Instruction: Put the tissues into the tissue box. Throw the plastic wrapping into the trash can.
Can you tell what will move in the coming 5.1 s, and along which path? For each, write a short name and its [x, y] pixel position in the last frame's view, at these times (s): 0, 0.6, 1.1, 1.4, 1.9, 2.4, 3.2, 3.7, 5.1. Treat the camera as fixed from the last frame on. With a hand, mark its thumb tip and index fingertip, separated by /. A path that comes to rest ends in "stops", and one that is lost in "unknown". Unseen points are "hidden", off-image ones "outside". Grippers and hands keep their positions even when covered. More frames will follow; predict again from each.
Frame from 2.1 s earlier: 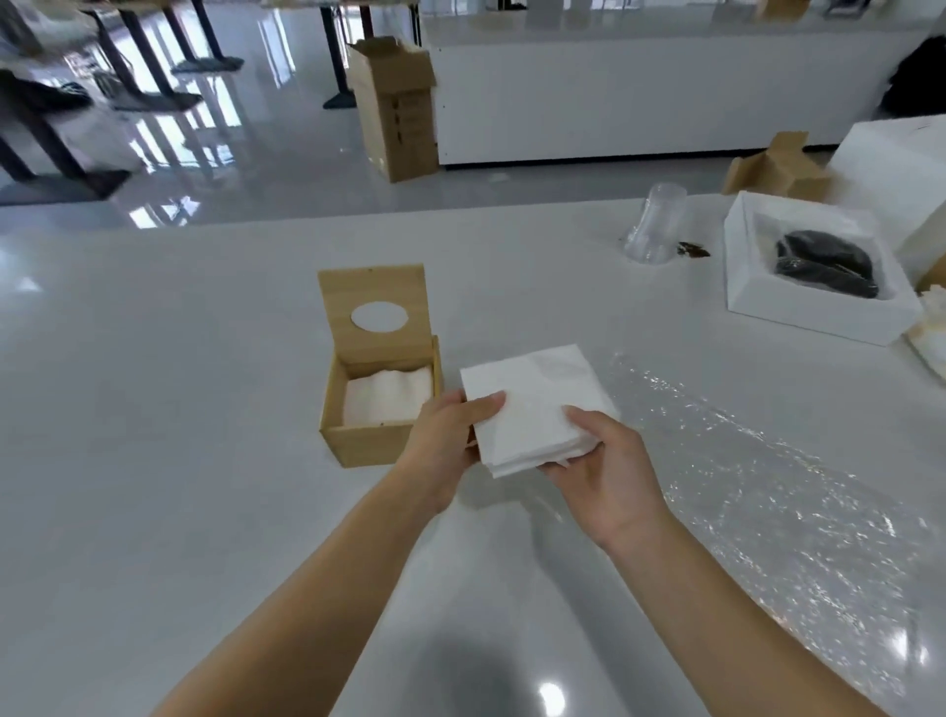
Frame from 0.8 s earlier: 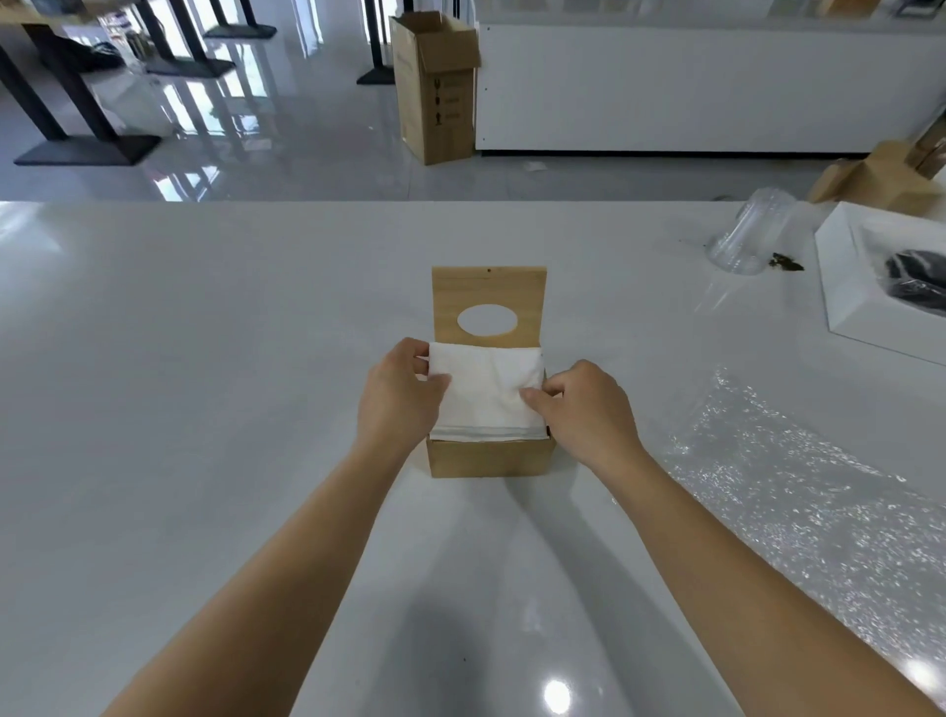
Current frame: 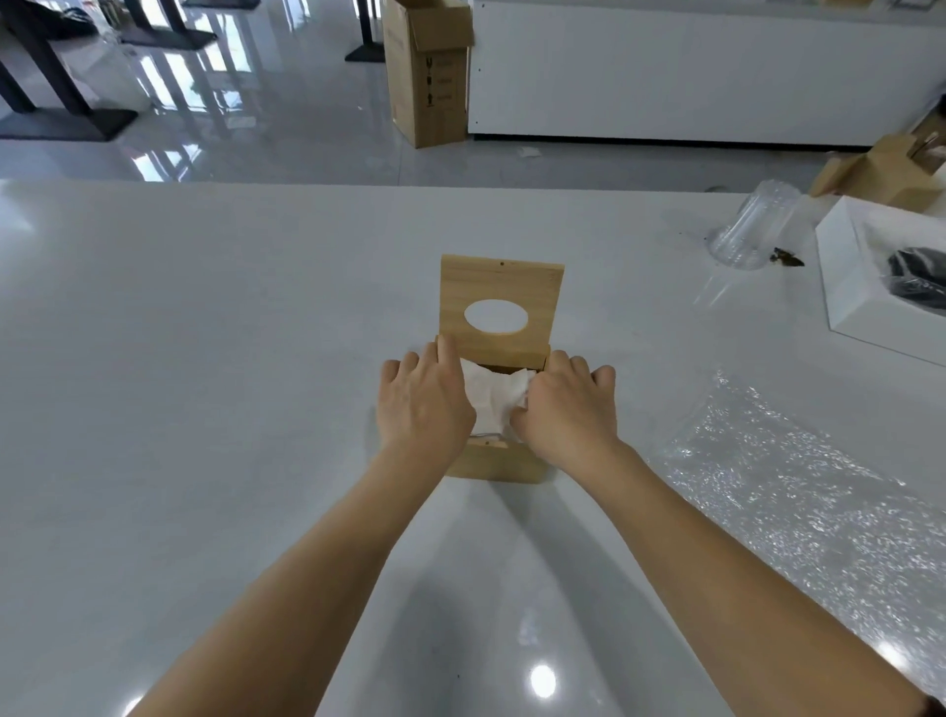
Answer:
wooden tissue box with hinged lid: [498, 362] [498, 362] [498, 362] [498, 362] [498, 362] [498, 359] [500, 399] [498, 403] [488, 402]
left hand: [442, 384]/[444, 350] [467, 423]/[473, 403] [460, 406]/[467, 400] [448, 402]/[460, 392] [496, 401]/[479, 372] [439, 375]/[448, 315] [468, 399]/[480, 361] [463, 416]/[463, 358] [793, 471]/[757, 383]
right hand: [528, 395]/[537, 399] [528, 405]/[512, 372] [535, 398]/[517, 396] [550, 389]/[544, 407] [538, 411]/[530, 409] [536, 352]/[542, 284] [534, 375]/[511, 351] [528, 401]/[522, 350] [871, 525]/[933, 438]

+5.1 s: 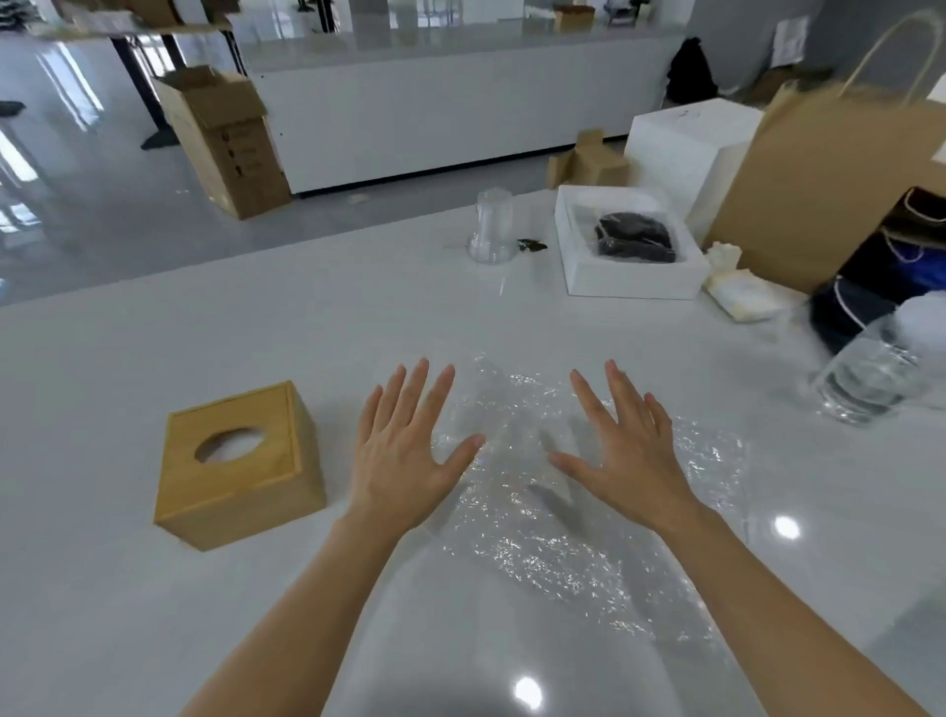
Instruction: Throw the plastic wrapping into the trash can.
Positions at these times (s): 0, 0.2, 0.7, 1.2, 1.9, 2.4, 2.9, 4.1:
clear plastic wrapping: [569, 503] [569, 503] [576, 491] [584, 469] [615, 419] [634, 421] [682, 465] outside
left hand: [479, 431]/[450, 367] [525, 441]/[491, 382] [538, 469]/[488, 401] [516, 411]/[535, 416] [616, 407]/[522, 362] [631, 378]/[657, 398] [639, 425]/[672, 430] outside
right hand: [548, 452]/[575, 368] [582, 455]/[607, 375] [570, 474]/[596, 394] [557, 474]/[590, 380] [605, 407]/[629, 400] [609, 417]/[643, 421] [726, 522]/[689, 389] outside

